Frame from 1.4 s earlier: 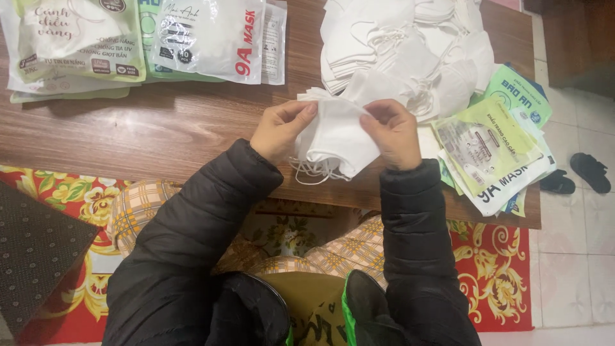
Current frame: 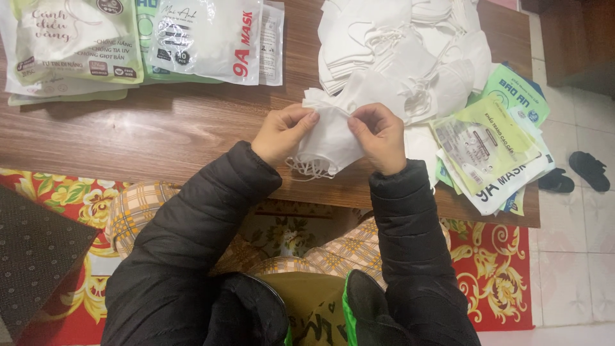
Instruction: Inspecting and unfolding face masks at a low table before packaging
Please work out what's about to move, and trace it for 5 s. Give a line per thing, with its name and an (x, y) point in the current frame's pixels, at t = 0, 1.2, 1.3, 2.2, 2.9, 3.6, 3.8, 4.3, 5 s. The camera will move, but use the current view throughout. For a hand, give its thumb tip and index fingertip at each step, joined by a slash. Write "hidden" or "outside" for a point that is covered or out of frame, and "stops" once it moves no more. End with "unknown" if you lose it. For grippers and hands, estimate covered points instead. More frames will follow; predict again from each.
stack of white folded masks: (327, 138) (325, 131) (309, 109) (303, 114) (326, 140) (314, 129) (309, 120) (308, 120) (319, 137)
white folded mask: hidden (376, 96) (376, 96) (367, 111) (333, 147) hidden hidden hidden hidden
white folded mask: hidden hidden hidden hidden hidden (362, 95) (361, 103) (357, 101) (332, 147)
left hand: (317, 116)/(323, 116) (311, 108)/(313, 107) (295, 93)/(298, 93) (293, 97)/(297, 94) (317, 118)/(321, 114) (305, 108)/(307, 103) (301, 104)/(303, 97) (302, 104)/(304, 98) (311, 114)/(313, 110)
right hand: (348, 120)/(353, 118) (366, 111)/(367, 108) (390, 99)/(393, 96) (382, 102)/(385, 96) (338, 123)/(339, 121) (358, 103)/(358, 101) (367, 99)/(381, 78) (370, 99)/(373, 86) (340, 127)/(343, 120)

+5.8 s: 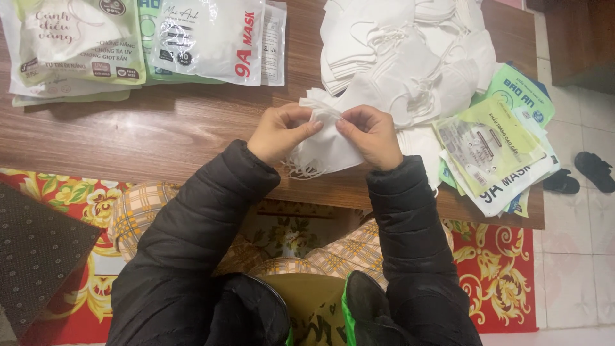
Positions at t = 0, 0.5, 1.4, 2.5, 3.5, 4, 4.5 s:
stack of white folded masks: (325, 140) (319, 133) (317, 132) (322, 135) (319, 133) (315, 132) (315, 128)
white folded mask: (367, 93) (361, 101) (359, 102) (333, 139) hidden hidden hidden
white folded mask: hidden hidden hidden hidden (370, 90) (359, 100) (368, 101)
left hand: (321, 125)/(321, 116) (312, 114)/(313, 109) (311, 115)/(311, 110) (314, 113)/(314, 109) (308, 111)/(308, 107) stops
right hand: (337, 124)/(341, 120) (367, 106)/(379, 88) (368, 108)/(378, 96) (345, 120)/(346, 109) (348, 110)/(351, 105) (366, 111)/(374, 102) (381, 108)/(390, 85)

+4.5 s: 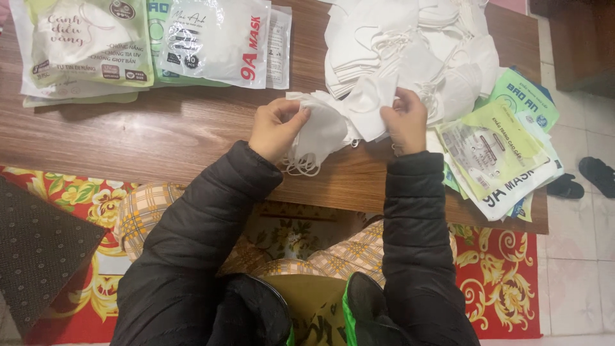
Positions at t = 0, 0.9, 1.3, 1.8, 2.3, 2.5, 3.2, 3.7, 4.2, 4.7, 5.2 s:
stack of white folded masks: (318, 130) (321, 141) (329, 151) (327, 141) (331, 144) (331, 146) (325, 139) (325, 142) (331, 145) (332, 147) (329, 139)
white folded mask: (371, 104) (338, 153) (340, 158) hidden hidden hidden hidden hidden hidden hidden hidden
white folded mask: hidden (375, 105) (375, 105) (375, 105) (369, 108) (368, 109) (394, 108) (351, 148) hidden hidden hidden
white folded mask: hidden hidden hidden hidden hidden hidden hidden (379, 101) (379, 101) (379, 101) (365, 108)
left hand: (310, 113)/(307, 108) (319, 120)/(318, 114) (327, 126)/(327, 122) (323, 122)/(319, 116) (317, 125)/(315, 122) (315, 127)/(314, 122) (307, 118)/(308, 113) (319, 118)/(319, 108) (326, 123)/(325, 112) (323, 134)/(336, 106) (309, 129)/(321, 116)
right hand: (383, 111)/(392, 88) (350, 145)/(350, 140) (346, 141)/(348, 138) (369, 117)/(374, 113) (380, 111)/(384, 105) (382, 112)/(384, 109) (413, 109)/(422, 106) (357, 129)/(361, 123) (348, 134)/(355, 125) (351, 123)/(352, 117) (373, 119)/(384, 103)

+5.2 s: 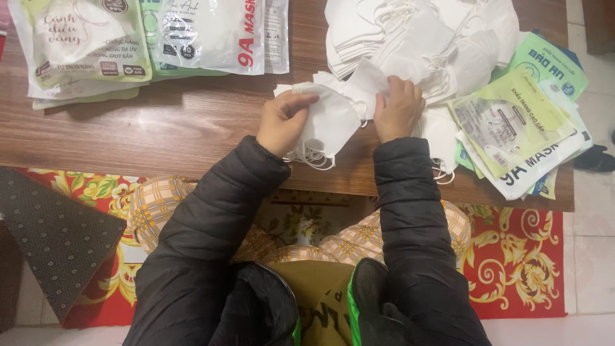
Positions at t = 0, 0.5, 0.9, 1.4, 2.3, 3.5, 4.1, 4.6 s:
stack of white folded masks: (327, 121) (319, 115) (313, 114) (327, 126) (324, 119) (325, 118) (279, 71) (289, 80)
white folded mask: (367, 85) (377, 83) (362, 116) (334, 131) hidden hidden hidden hidden
white folded mask: hidden hidden (387, 70) (387, 70) (381, 83) (331, 120) hidden hidden
white folded mask: hidden hidden hidden hidden hidden hidden (345, 101) (364, 100)
left hand: (305, 111)/(317, 97) (302, 106)/(313, 92) (311, 93)/(314, 92) (320, 106)/(318, 105) (308, 98)/(311, 97) (305, 95)/(310, 100) (230, 58)/(243, 52) (242, 62)/(252, 57)
right hand: (377, 96)/(388, 78) (406, 79)/(402, 75) (384, 102)/(385, 91) (351, 110)/(350, 104) (408, 77)/(410, 78) (356, 101)/(357, 97) (352, 113)/(365, 87) (388, 91)/(394, 88)

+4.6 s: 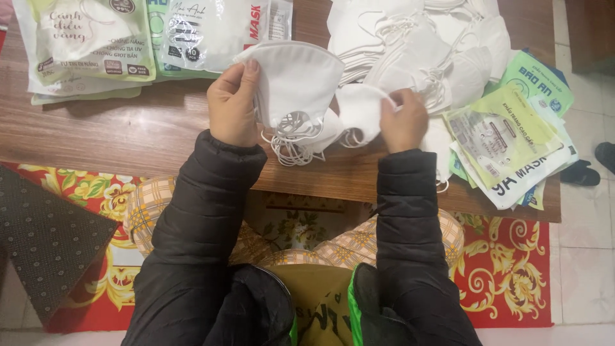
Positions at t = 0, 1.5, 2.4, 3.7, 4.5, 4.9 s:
stack of white folded masks: (296, 86) (312, 105) (308, 104) (319, 116) (294, 82) (304, 94)
white folded mask: hidden (365, 106) (376, 98) (326, 120) hidden hidden
small pile of white masks: (312, 136) (312, 136) (312, 136) hidden (331, 131) (346, 129)
left hand: (252, 68)/(261, 64) (294, 86)/(296, 83) (289, 85)/(290, 84) (300, 89)/(301, 90) (255, 71)/(252, 64) (266, 81)/(262, 74)
right hand: (386, 101)/(392, 99) (367, 99)/(373, 96) (409, 91)/(415, 90) (355, 106)/(359, 106) (319, 131)/(345, 101) (323, 134)/(337, 120)

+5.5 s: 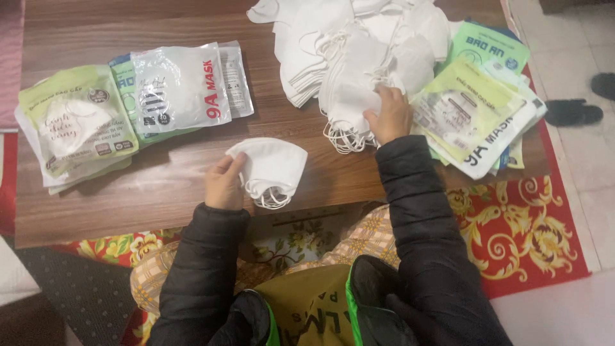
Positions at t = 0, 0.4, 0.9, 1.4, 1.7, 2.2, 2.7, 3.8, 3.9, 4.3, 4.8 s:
stack of white folded masks: (272, 166) (285, 162) (286, 145) (285, 150) (278, 147) (254, 126) (297, 156) (255, 125) (252, 127) (264, 137) (289, 151)
small pile of white masks: (354, 111) (332, 127) (332, 127) hidden hidden hidden hidden hidden hidden hidden hidden
white folded mask: hidden (343, 87) (356, 110) (309, 144) (301, 144) (342, 169) (305, 159) hidden hidden hidden hidden
white folded mask: hidden hidden hidden hidden hidden (295, 152) (295, 152) (295, 152) (298, 152) (307, 140) (294, 151)
left hand: (245, 154)/(241, 151) (272, 146)/(263, 146) (272, 126)/(274, 120) (274, 132)/(278, 126) (264, 128)/(268, 120) (245, 123)/(246, 113) (277, 138)/(282, 130) (223, 121)/(224, 111) (224, 122)/(224, 111) (252, 125)/(252, 115) (270, 137)/(271, 127)
right hand: (366, 113)/(376, 90) (341, 99)/(339, 89) (373, 96)/(376, 88) (310, 126)/(313, 120) (301, 130)/(304, 125) (326, 141)/(328, 135) (309, 136)/(313, 133) (307, 149)/(306, 132) (310, 138)/(310, 133) (321, 122)/(325, 117) (307, 132)/(313, 131)

